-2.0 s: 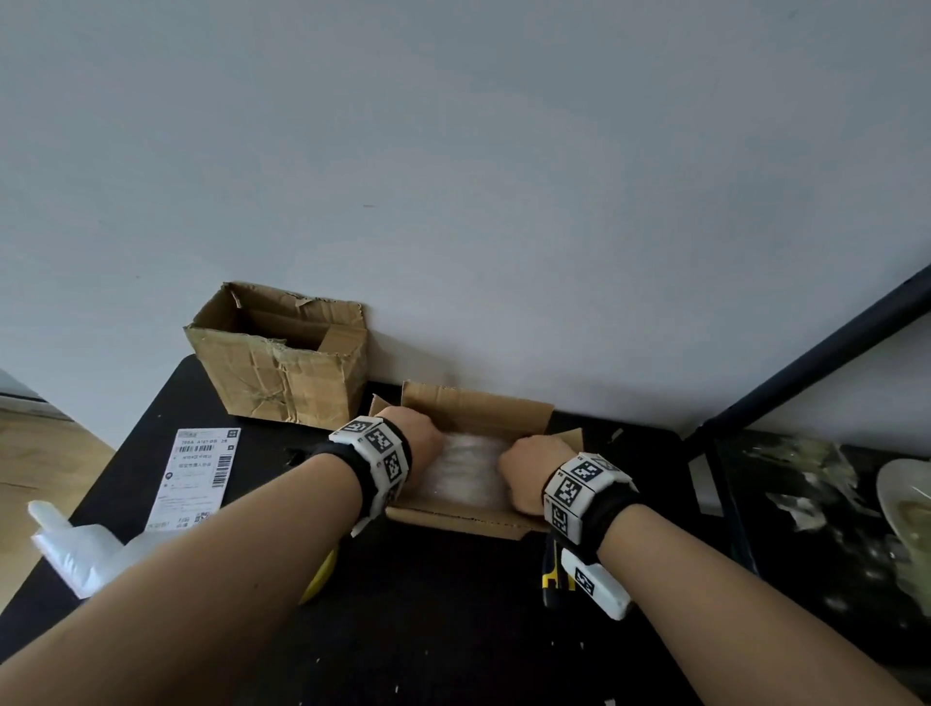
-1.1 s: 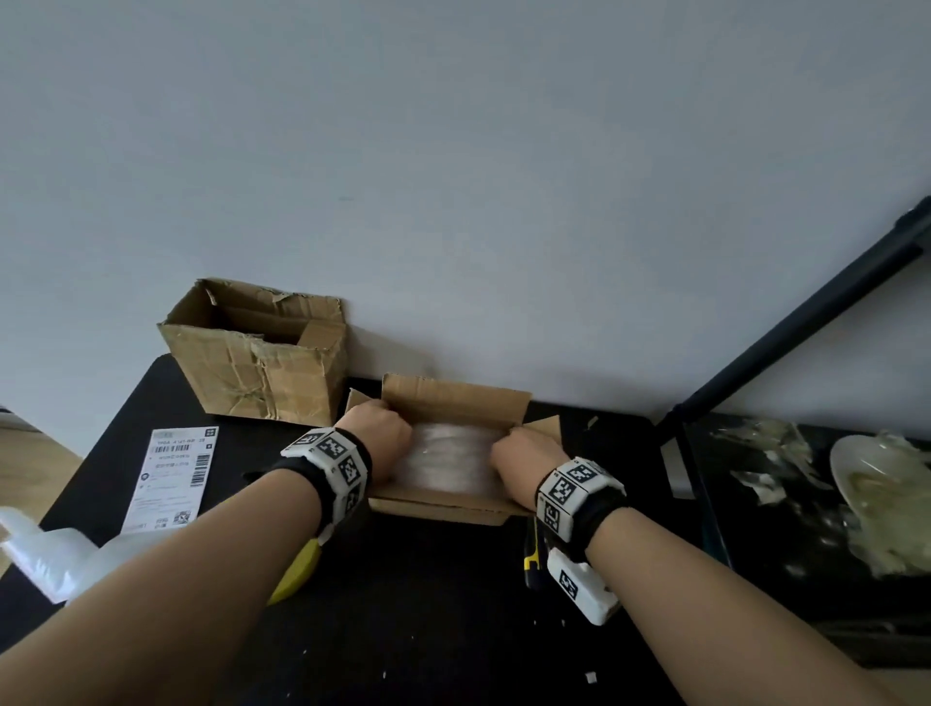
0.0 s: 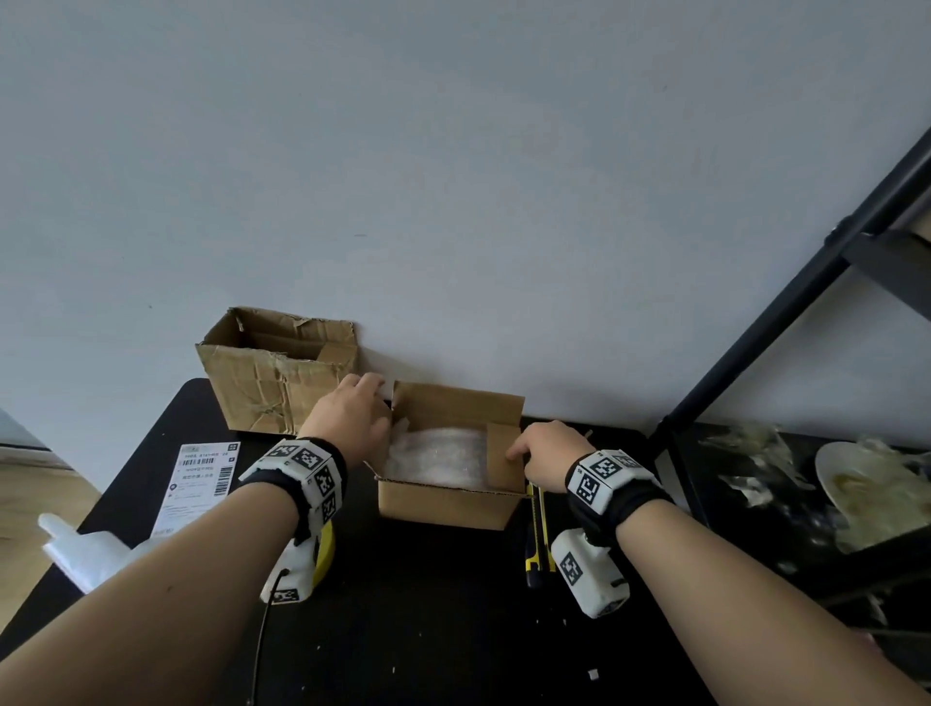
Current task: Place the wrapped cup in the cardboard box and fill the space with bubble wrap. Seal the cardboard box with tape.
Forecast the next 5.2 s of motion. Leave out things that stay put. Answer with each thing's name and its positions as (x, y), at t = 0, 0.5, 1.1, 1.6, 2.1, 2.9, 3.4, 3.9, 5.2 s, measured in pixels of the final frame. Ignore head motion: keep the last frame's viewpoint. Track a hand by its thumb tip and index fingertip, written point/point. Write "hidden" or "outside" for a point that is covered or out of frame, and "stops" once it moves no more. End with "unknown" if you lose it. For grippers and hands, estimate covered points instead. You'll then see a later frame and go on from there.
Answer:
small brown cardboard box: (448, 466) (450, 467) (450, 466) (443, 467) (440, 465) (422, 468) stops
yellow tape roll: (320, 553) (320, 553) (320, 553) (320, 553) (320, 553) (320, 553) (263, 543) (232, 483) (457, 341)
left hand: (384, 414)/(383, 379) (403, 434)/(425, 430) (409, 455)/(416, 434) (409, 459)/(417, 418) (417, 455)/(411, 433) (312, 427)/(312, 411) (242, 514)/(242, 497) (257, 423)/(255, 446) (473, 313)/(454, 328)
right hand: (538, 461)/(503, 452) (474, 495)/(516, 472) (484, 456)/(491, 452) (486, 462)/(476, 424) (467, 501)/(473, 439) (327, 453)/(332, 428) (303, 522)/(316, 507) (282, 461)/(276, 423) (490, 353)/(487, 314)

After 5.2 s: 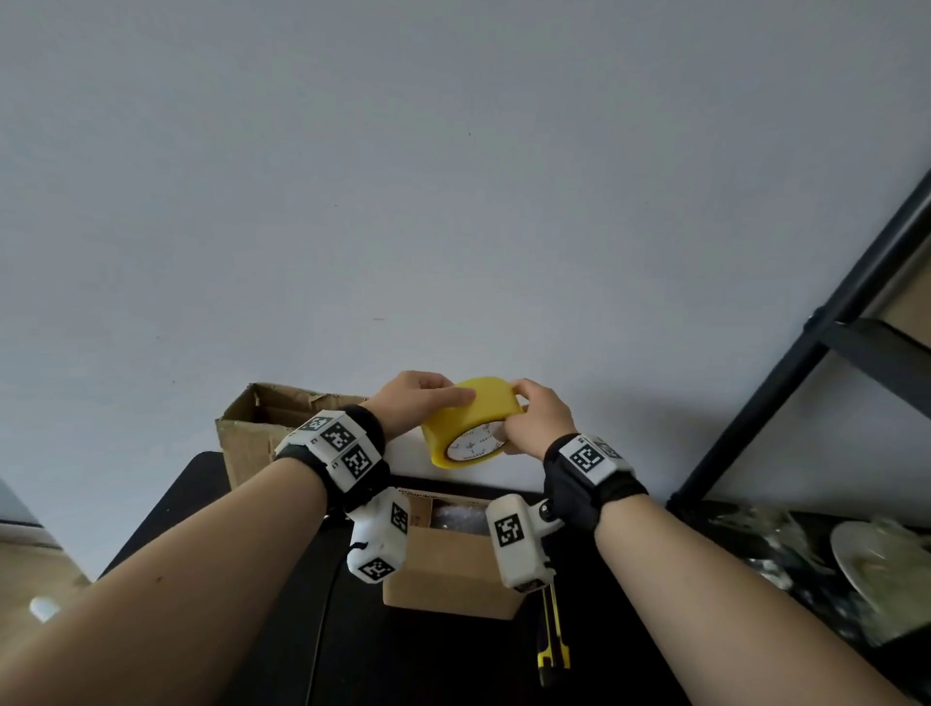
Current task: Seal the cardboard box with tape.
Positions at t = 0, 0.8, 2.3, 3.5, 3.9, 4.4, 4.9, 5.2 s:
yellow tape roll: (471, 422) (461, 434) (479, 433) (473, 429) (458, 423) (477, 427) (486, 427) (490, 426)
left hand: (485, 394)/(466, 407) (486, 402)/(472, 417) (486, 430)/(486, 422) (472, 430)/(471, 419) (475, 419)/(462, 405) (490, 443)/(478, 418) (499, 436)/(482, 412) (502, 433)/(485, 411)
right hand: (499, 431)/(495, 393) (490, 420)/(481, 392) (496, 428)/(491, 390) (512, 421)/(501, 384) (510, 411)/(490, 402) (520, 421)/(519, 415) (520, 410)/(524, 419) (514, 405)/(519, 400)

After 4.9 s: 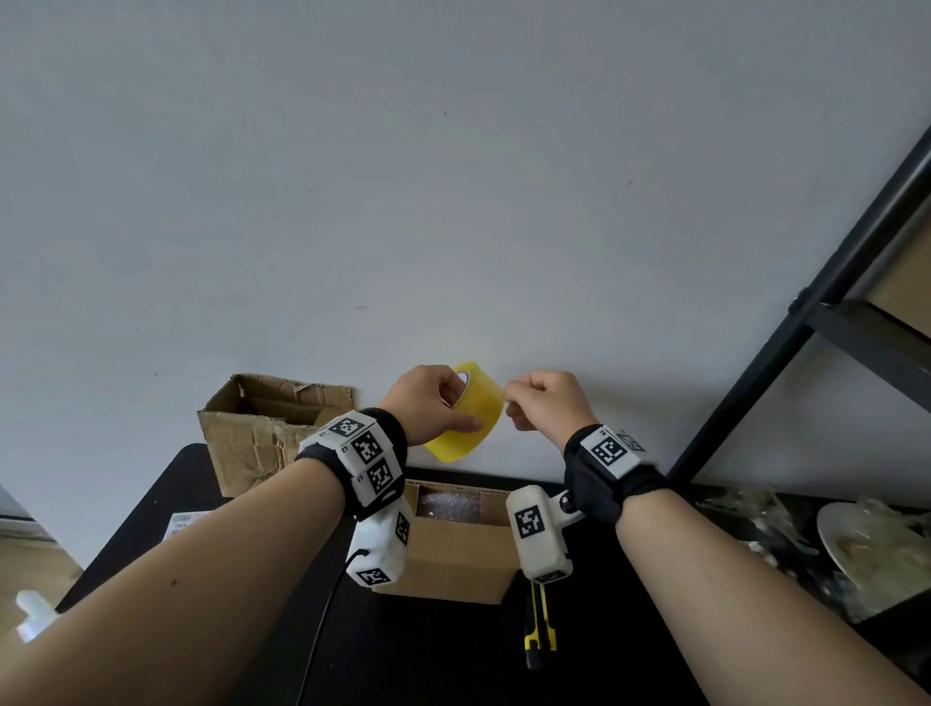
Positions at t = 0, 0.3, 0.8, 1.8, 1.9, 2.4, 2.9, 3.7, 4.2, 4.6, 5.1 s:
small brown cardboard box: (451, 546) (451, 546) (451, 546) (451, 546) (451, 546) (441, 543) (437, 546) (427, 549) stops
yellow tape roll: (464, 413) (467, 412) (457, 404) (461, 425) (468, 423) (486, 459) (460, 488) (450, 490) (431, 488) stops
left hand: (481, 423)/(464, 399) (485, 420)/(467, 398) (478, 413)/(453, 394) (453, 361)/(465, 375) (449, 359)/(455, 365) (424, 541)/(438, 481) (428, 527)/(418, 498) (399, 462)/(399, 472) (385, 469)/(384, 485) (362, 487)/(362, 504) (384, 514)/(388, 521)
right hand: (502, 396)/(506, 405) (497, 392)/(502, 387) (481, 383)/(482, 387) (451, 422)/(461, 420) (459, 408)/(468, 407) (453, 437)/(481, 431) (456, 485)/(461, 473) (440, 484)/(451, 474) (402, 470)/(431, 467) (380, 450)/(427, 462) (402, 432)/(435, 467)

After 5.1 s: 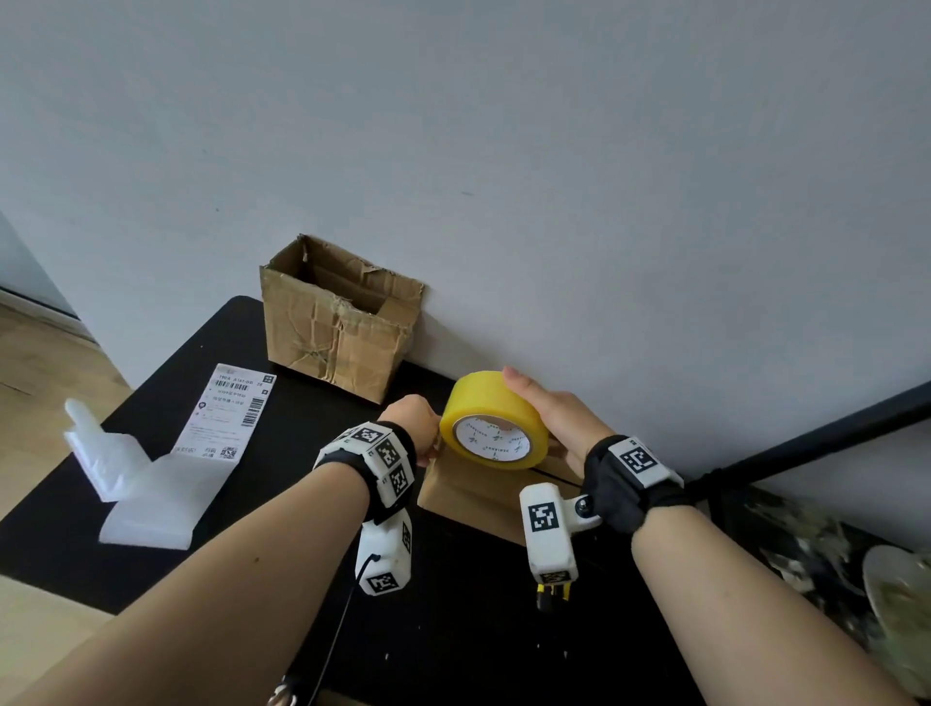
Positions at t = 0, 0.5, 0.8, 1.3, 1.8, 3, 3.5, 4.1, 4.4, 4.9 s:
small brown cardboard box: (483, 488) (480, 484) (479, 484) (480, 487) (499, 487) (525, 482) (528, 482) (540, 489) stops
yellow tape roll: (495, 422) (490, 418) (491, 415) (493, 418) (553, 444) (619, 461) (623, 476) (610, 487) (631, 483) (675, 516)
left hand: (434, 430)/(439, 439) (439, 434)/(416, 426) (437, 443)/(449, 430) (465, 492)/(468, 426) (462, 487)/(473, 403) (475, 496)/(506, 404) (475, 495)/(507, 406) (538, 528)/(567, 425) (533, 522)/(566, 431) (531, 519)/(566, 432)
right hand: (494, 360)/(501, 399) (485, 354)/(506, 396) (489, 354)/(499, 396) (498, 356)/(509, 401) (528, 377)/(589, 407) (573, 410)/(630, 430) (584, 434)/(623, 437) (591, 444)/(617, 443) (602, 415)/(647, 447) (637, 453)/(677, 483)

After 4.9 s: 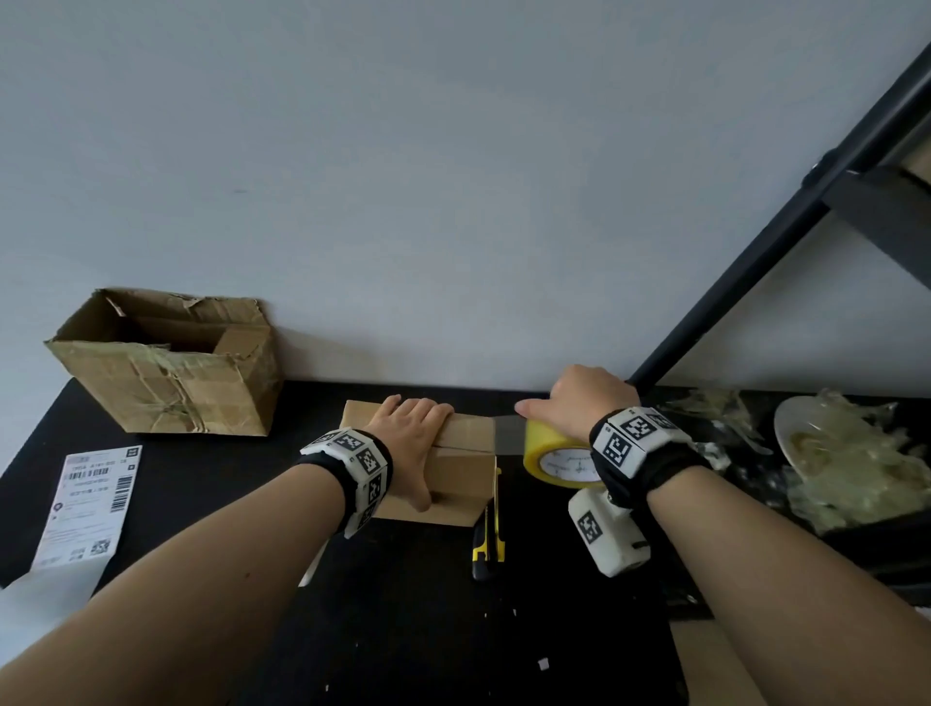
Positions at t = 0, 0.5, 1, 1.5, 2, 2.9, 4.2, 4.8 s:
small brown cardboard box: (425, 466) (421, 464) (416, 460) (408, 428) (410, 401) (371, 415) (370, 457) (374, 458)
yellow tape roll: (564, 448) (551, 474) (550, 477) (545, 422) (501, 374) (435, 364) (433, 349) (422, 323)
yellow and black utility knife: (489, 528) (489, 528) (489, 528) (489, 528) (489, 528) (489, 528) (489, 528) (486, 509)
left hand: (436, 500)/(454, 400) (439, 502)/(457, 399) (494, 506)/(504, 397) (482, 459)/(457, 364) (425, 429)/(403, 323) (371, 372)/(365, 350) (403, 365)/(410, 352) (394, 352)/(396, 345)
right hand: (515, 400)/(559, 416) (512, 425)/(552, 449) (520, 420)/(557, 457) (494, 377)/(555, 400) (448, 346)/(505, 333) (376, 340)/(427, 319) (402, 298)/(406, 292) (475, 475)/(503, 479)

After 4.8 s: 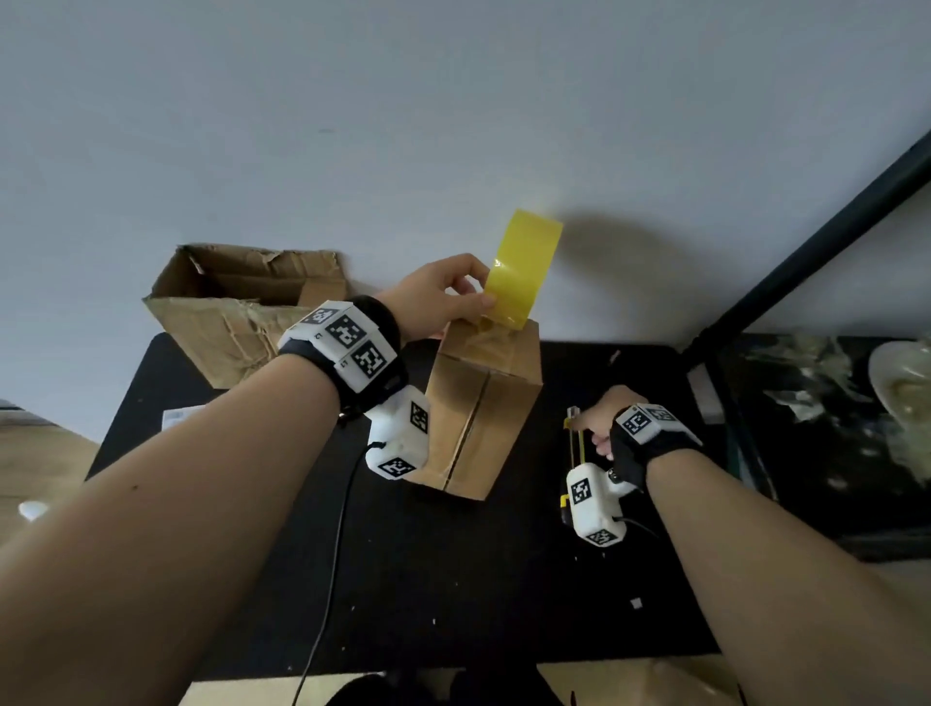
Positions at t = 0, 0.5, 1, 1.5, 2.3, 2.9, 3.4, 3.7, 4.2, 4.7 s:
small brown cardboard box: (474, 408) (486, 410) (500, 421) (501, 416) (505, 424) (507, 421) (507, 418) (514, 402) stops
yellow tape roll: (522, 268) (528, 270) (531, 272) (533, 269) (543, 272) (525, 271) (519, 261) (534, 271) (638, 368) (627, 412)
yellow and black utility knife: (573, 459) (590, 432) (643, 327) (647, 312) (584, 338) (603, 341) (600, 349) (634, 333) (718, 369) (669, 428)
left hand: (493, 300)/(494, 292) (503, 298)/(503, 291) (513, 296)/(507, 293) (514, 292)/(511, 291) (519, 292)/(515, 294) (506, 282)/(506, 285) (509, 242)/(509, 255) (527, 270)/(523, 273) (639, 370)/(635, 350) (625, 404)/(613, 400)
right hand: (558, 426)/(585, 429) (577, 420)/(587, 434) (646, 341)/(624, 309) (644, 314)/(625, 293) (572, 323)/(558, 325) (581, 332)/(564, 323) (595, 346)/(577, 331) (632, 305)/(620, 333) (719, 344)/(703, 367) (654, 448)/(666, 411)

